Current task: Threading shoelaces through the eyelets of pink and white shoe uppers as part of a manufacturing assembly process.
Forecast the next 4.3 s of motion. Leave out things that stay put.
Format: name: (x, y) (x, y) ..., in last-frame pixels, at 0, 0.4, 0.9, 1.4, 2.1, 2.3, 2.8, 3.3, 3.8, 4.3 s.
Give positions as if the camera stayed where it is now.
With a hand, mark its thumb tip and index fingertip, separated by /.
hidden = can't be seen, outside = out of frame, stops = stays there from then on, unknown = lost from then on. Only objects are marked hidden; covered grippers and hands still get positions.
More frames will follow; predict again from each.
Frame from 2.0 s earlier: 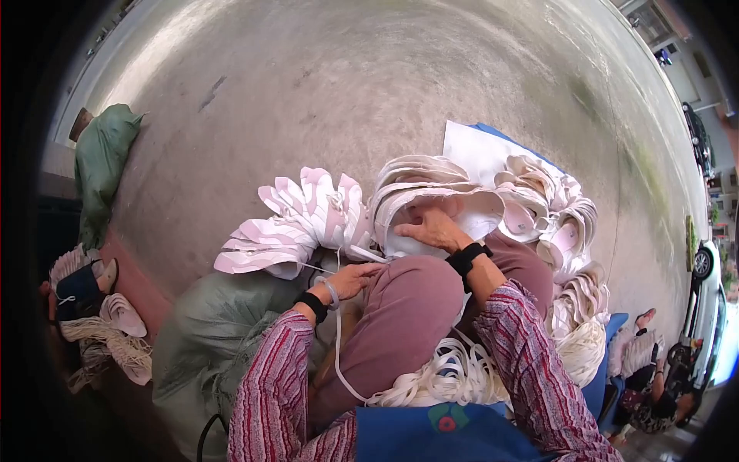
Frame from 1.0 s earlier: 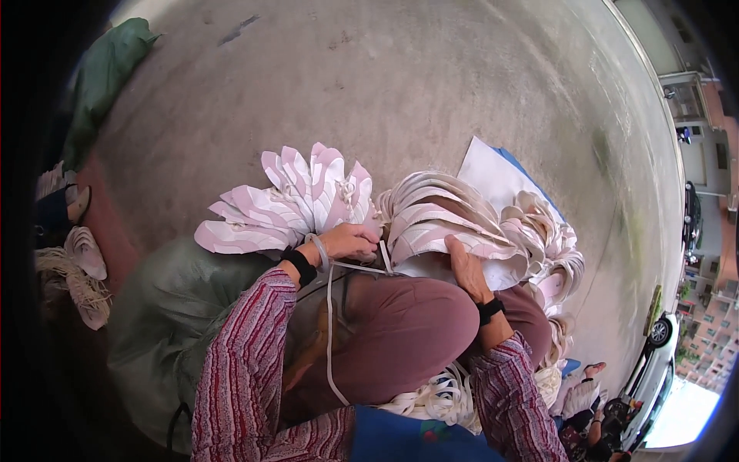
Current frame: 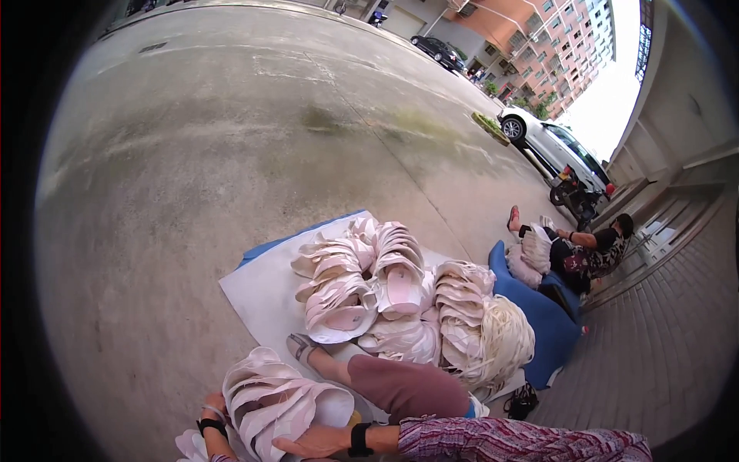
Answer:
stack of pink and white shoe uppers: (281, 404) (275, 401) (274, 405) (206, 401) (225, 449) (278, 444) outside (382, 456) outside outside
left hand: (232, 399)/(231, 399) (230, 396)/(231, 396) (229, 407)/(226, 405) (114, 419)/(112, 407) unknown
right hand: (277, 443)/(270, 434) (275, 447)/(266, 429) (271, 451)/(264, 437) outside/(243, 458) (322, 383)/(302, 388) (365, 367)/(338, 371) (420, 386)/(386, 385) (444, 381)/(419, 375) outside outside

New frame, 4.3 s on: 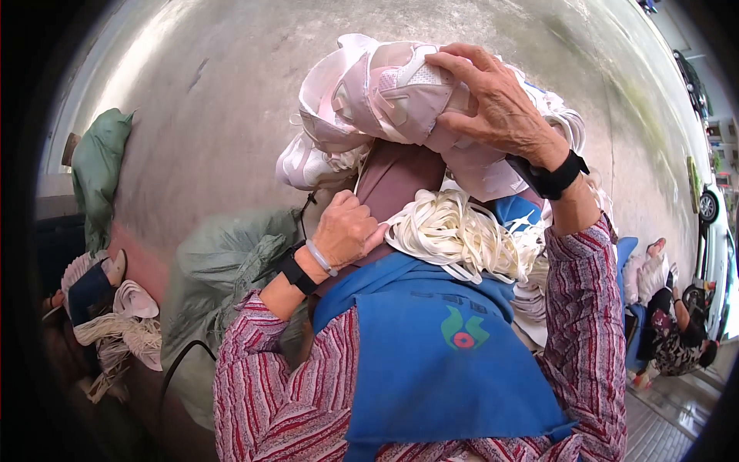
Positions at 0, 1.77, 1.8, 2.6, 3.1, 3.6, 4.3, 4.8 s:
stack of pink and white shoe uppers: (404, 102) (460, 170) (457, 166) (405, 125) (366, 114) (461, 141) (469, 147) (482, 149)
left hand: (385, 230)/(367, 234) (419, 192)/(399, 181) (407, 182)/(386, 175) (259, 132)/(290, 111) (227, 182)/(218, 151) (459, 140)/(445, 127) (388, 176)/(391, 138) (414, 208)/(391, 211)
right hand: (450, 115)/(434, 61) (532, 172)/(526, 170) (531, 167)/(523, 167) (487, 93)/(487, 100) (446, 77)/(440, 72) (514, 120)/(507, 115) (460, 207)/(509, 139) (522, 174)/(522, 131)

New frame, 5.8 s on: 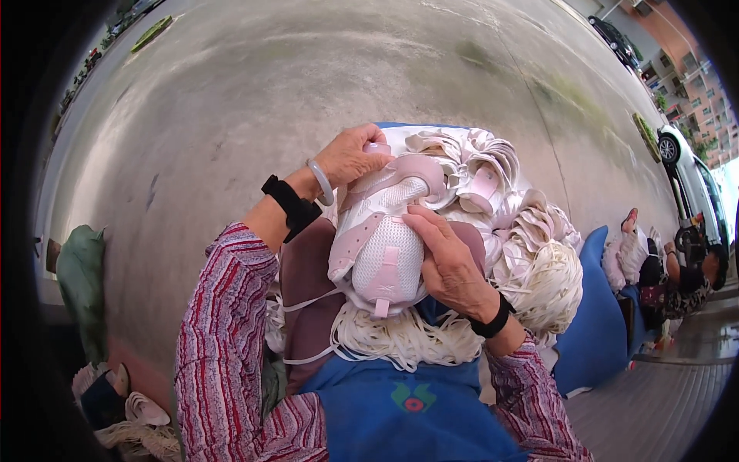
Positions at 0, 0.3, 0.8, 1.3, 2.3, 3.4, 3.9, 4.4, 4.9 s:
stack of pink and white shoe uppers: (381, 231) (385, 231) (377, 250) (387, 244) (383, 246) (379, 243) (380, 244) (386, 239) (387, 237)
left hand: (386, 164)/(381, 154) (399, 157)/(392, 163) (367, 206)/(363, 194) (363, 302)/(400, 248) (397, 196)/(379, 171) (378, 276)/(362, 228) (369, 281)/(366, 230) (366, 301)/(396, 259) (398, 298)/(411, 256)
right hand: (431, 254)/(410, 221) (435, 264)/(410, 226) (414, 258)/(388, 232) (424, 261)/(427, 230) (402, 273)/(416, 222) (403, 275)/(409, 233) (412, 252)/(409, 222) (419, 272)/(429, 253) (423, 255)/(423, 236)

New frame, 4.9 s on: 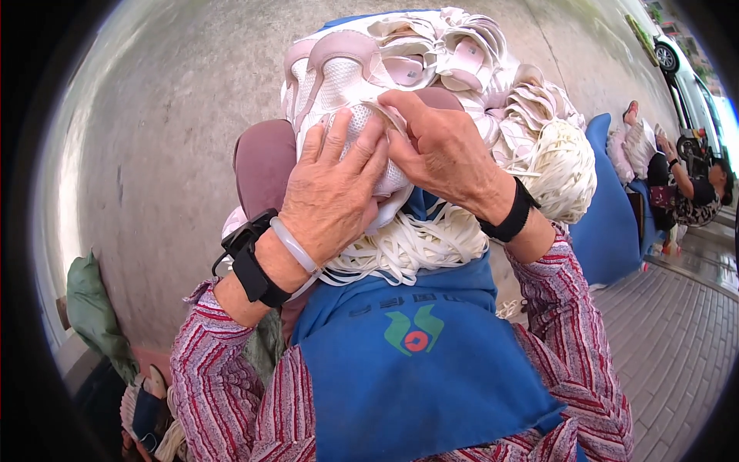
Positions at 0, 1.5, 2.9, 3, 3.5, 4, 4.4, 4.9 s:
bundle of white shoelaces: (404, 247) (404, 247) (549, 336) (540, 308) (385, 273) (336, 266) (346, 264) (253, 237)
left hand: (378, 196)/(383, 139) (337, 214)/(309, 150) (423, 303)/(441, 271) (399, 314)/(400, 281) (292, 320)/(296, 302) (258, 287)/(239, 253) (297, 323)/(286, 310) (248, 317)/(273, 221)
right hand: (397, 134)/(392, 109) (399, 175)/(372, 124) (608, 407)/(605, 403) (613, 380)/(612, 369) (495, 243)/(483, 217) (375, 290)/(336, 240) (399, 281)/(376, 253) (312, 314)/(297, 278)

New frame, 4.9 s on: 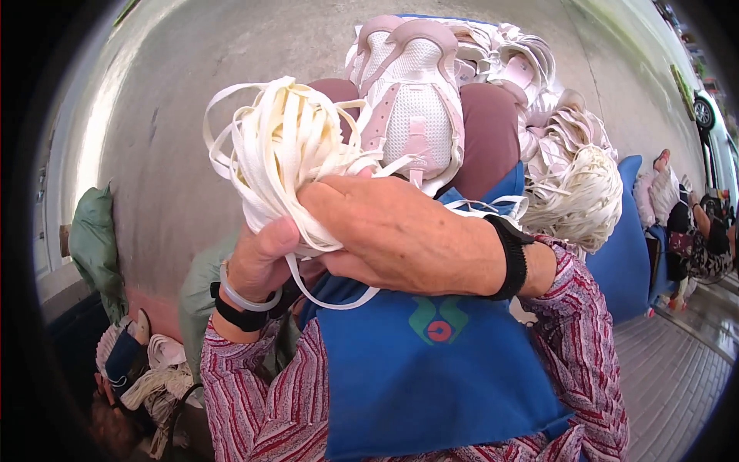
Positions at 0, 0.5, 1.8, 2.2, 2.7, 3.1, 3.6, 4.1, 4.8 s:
stack of pink and white shoe uppers: (410, 106) (410, 106) (410, 106) (410, 106) (410, 106) (410, 106) (403, 97) (402, 95) (420, 29)
bundle of white shoelaces: (300, 167) (215, 272) (123, 255) (201, 175) (456, 250) (457, 247) (420, 249) stops
single white shoelace: hidden hidden (387, 220) (595, 143) (672, 176) (578, 108) (443, 136) (444, 125) hidden
right hand: (340, 260)/(336, 216) (478, 273)/(470, 253) (449, 220)/(455, 213) (633, 156)/(626, 158) (720, 186)/(720, 182) (594, 112)/(588, 110) (440, 153)/(452, 116) (436, 157)/(446, 121) (417, 55)/(412, 52)

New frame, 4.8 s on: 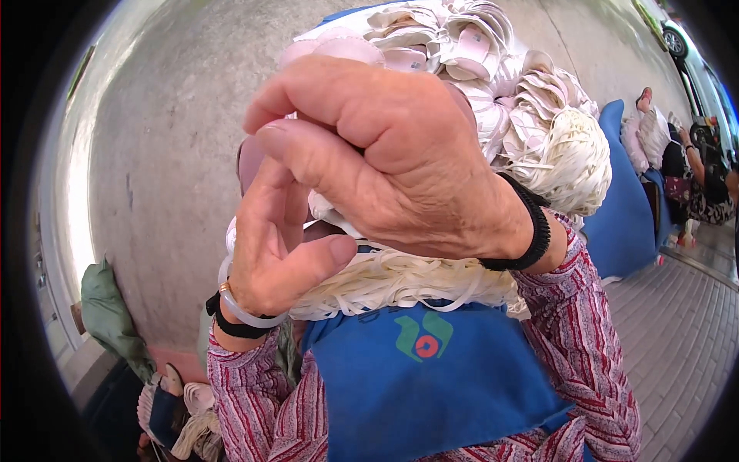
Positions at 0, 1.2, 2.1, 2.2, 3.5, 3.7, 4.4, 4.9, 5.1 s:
stack of pink and white shoe uppers: (329, 52) (349, 137) stops
single white shoelace: hidden (326, 154) (391, 152) (397, 150) (402, 150) (398, 149) (397, 149) (403, 155) (383, 155)
left hand: (341, 234)/(325, 133) (106, 208)/(144, 244) (266, 217)/(257, 217) (264, 217)/(256, 217) (242, 176)/(250, 184) (223, 190)/(237, 187) (320, 201)/(341, 187) (122, 220)/(136, 193) (111, 235)/(117, 206)
right hand: (292, 141)/(293, 128) (605, 19)/(548, 2) (454, 253)/(420, 231) (471, 223)/(437, 192) (485, 199)/(487, 192) (478, 155)/(480, 150) (449, 246)/(440, 223) (506, 321)/(486, 319) (486, 225)/(470, 209)

